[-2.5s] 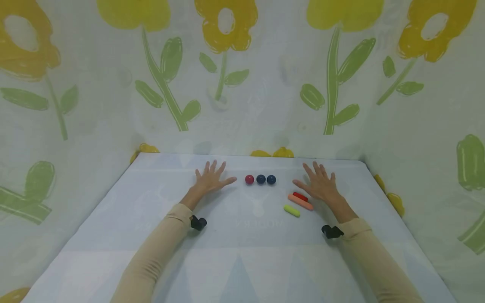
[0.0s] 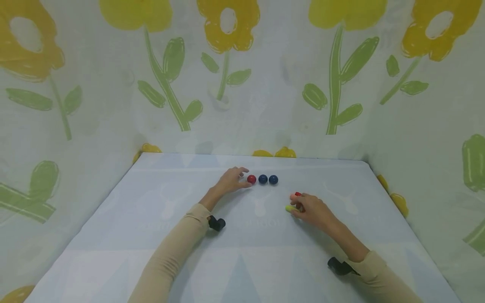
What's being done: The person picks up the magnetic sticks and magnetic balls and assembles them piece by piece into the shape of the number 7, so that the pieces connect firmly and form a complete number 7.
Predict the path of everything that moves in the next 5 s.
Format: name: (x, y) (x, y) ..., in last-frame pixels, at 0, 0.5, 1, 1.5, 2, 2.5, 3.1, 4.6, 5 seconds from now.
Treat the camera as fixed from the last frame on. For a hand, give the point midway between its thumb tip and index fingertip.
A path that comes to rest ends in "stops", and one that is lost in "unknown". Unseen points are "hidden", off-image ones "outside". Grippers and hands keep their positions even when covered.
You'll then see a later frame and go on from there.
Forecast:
red magnetic ball: (252, 179) (252, 179) (252, 179) (249, 182) (249, 187) stops
short lime-green magnetic stick: (291, 210) (291, 210) (291, 210) (291, 210) (291, 210) (291, 210) (291, 209) (275, 195) (272, 193)
left hand: (248, 179) (251, 180) (250, 180) (248, 184) (247, 188) (248, 190) stops
right hand: (290, 210) (291, 212) (292, 213) (292, 213) (291, 213) (290, 212) (290, 213) (274, 197) (270, 196)

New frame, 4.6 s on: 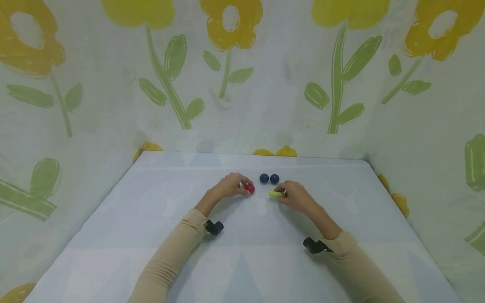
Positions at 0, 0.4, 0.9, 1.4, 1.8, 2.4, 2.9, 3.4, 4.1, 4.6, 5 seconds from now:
short lime-green magnetic stick: (277, 194) (273, 192) (270, 192) (267, 191) (264, 190) stops
right hand: (275, 197) (272, 195) (269, 193) (266, 192) (263, 191) (262, 191) (261, 191) (263, 193) (274, 191) (279, 184) (278, 182)

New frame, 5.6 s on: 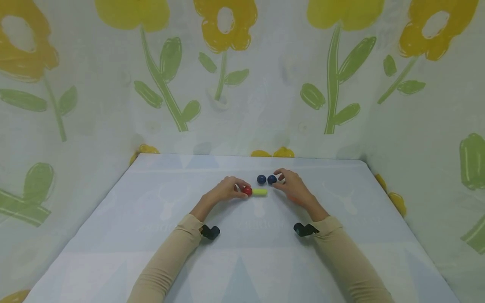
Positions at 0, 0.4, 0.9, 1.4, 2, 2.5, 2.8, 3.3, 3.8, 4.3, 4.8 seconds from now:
dark blue magnetic ball: (271, 179) (272, 180) (272, 180) (272, 181) (275, 181) (275, 183) (275, 187) (274, 189) stops
right hand: (273, 180) (270, 180) (270, 182) (271, 183) (273, 183) (274, 185) (273, 188) (273, 191) stops

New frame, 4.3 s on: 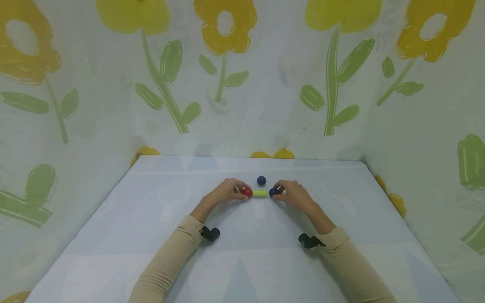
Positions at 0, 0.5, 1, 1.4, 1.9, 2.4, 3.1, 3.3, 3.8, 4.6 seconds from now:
right hand: (273, 194) (272, 194) (271, 194) (271, 195) (273, 195) (284, 195) (294, 200) (295, 201) (299, 203) (299, 203)

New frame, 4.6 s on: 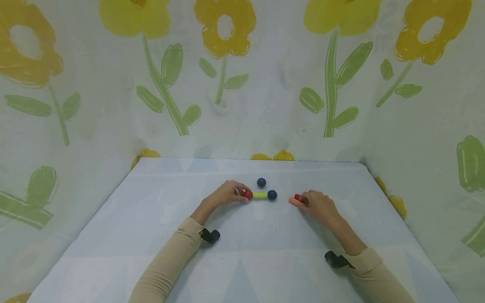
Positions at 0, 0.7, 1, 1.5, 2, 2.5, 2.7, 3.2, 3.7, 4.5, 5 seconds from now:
long peach magnetic stick: (299, 204) (298, 204) (298, 204) (295, 206) (291, 208) (288, 210) (287, 210) (285, 211) (282, 212) (278, 213) (277, 212)
right hand: (299, 205) (299, 205) (297, 204) (291, 204) (286, 206) (284, 207) (283, 208) (282, 209) (281, 210) (277, 211) (275, 210)

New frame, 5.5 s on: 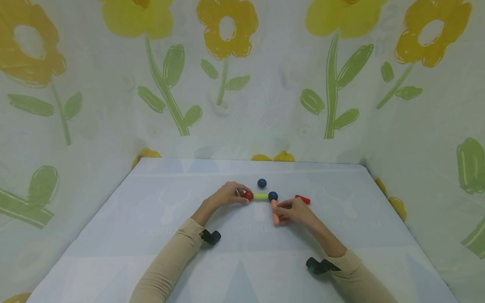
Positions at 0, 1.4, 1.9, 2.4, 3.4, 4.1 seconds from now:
left hand: (248, 198) (249, 197) (248, 196) (248, 201) (264, 210) (272, 209)

